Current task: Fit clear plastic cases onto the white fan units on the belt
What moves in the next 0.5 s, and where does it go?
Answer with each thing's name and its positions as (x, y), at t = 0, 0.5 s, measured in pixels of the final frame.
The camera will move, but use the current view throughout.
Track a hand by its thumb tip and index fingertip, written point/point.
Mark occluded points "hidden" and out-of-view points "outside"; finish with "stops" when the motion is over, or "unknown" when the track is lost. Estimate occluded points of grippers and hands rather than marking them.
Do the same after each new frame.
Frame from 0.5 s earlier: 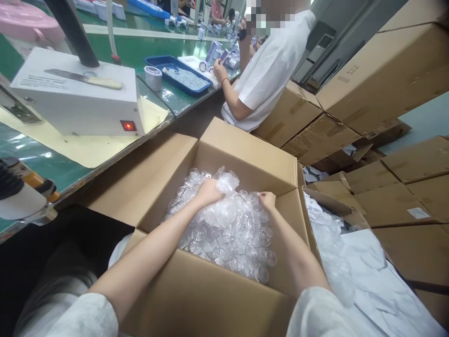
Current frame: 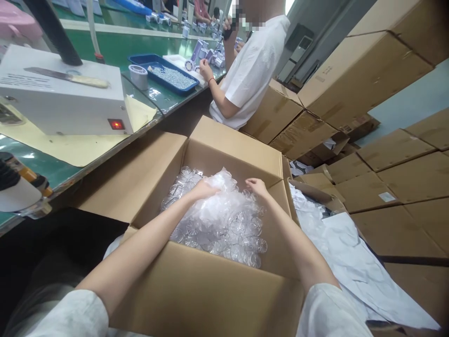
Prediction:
right hand: (241, 182)/(241, 182) (247, 197)/(249, 196)

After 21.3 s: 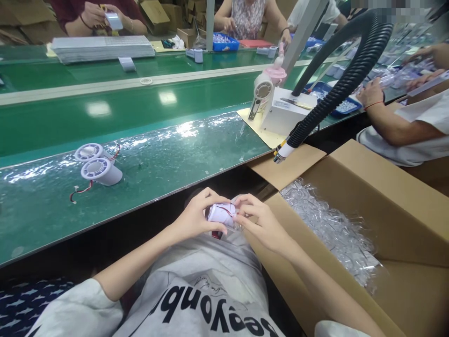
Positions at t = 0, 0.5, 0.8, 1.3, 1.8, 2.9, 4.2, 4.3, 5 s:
white cylindrical fan unit with wires: (221, 214) (225, 214) (226, 217) (227, 222) (228, 223) (225, 219) (155, 106) (150, 98) (165, 101)
clear plastic case: (237, 212) (235, 215) (234, 218) (234, 223) (232, 223) (228, 220) (156, 109) (152, 101) (165, 103)
left hand: (231, 234)/(230, 204) (228, 225)/(231, 201) (224, 239)/(231, 198) (221, 249)/(232, 203) (219, 250)/(233, 202) (218, 234)/(225, 200) unknown
right hand: (233, 216)/(240, 227) (234, 229)/(231, 213) (234, 235)/(234, 211) (236, 237)/(235, 211) (240, 221)/(237, 213) (230, 243)/(228, 214) (303, 194)/(303, 191) unknown

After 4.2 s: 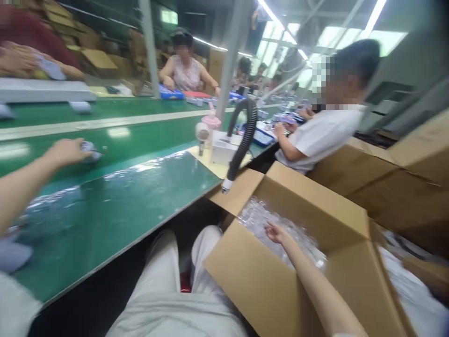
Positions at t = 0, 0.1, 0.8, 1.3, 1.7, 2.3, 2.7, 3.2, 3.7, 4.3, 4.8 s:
white cylindrical fan unit with wires: (94, 159) (88, 152) (108, 151) stops
clear plastic case: (96, 161) (89, 154) (109, 153) stops
white cylindrical fan unit with wires: (13, 255) (13, 255) outside (154, 271) (172, 275) (182, 269) (182, 277) (183, 283) stops
clear plastic case: hidden hidden hidden (191, 255) (199, 266) (193, 265) (191, 274) (191, 279) (192, 282) (192, 277) (190, 279)

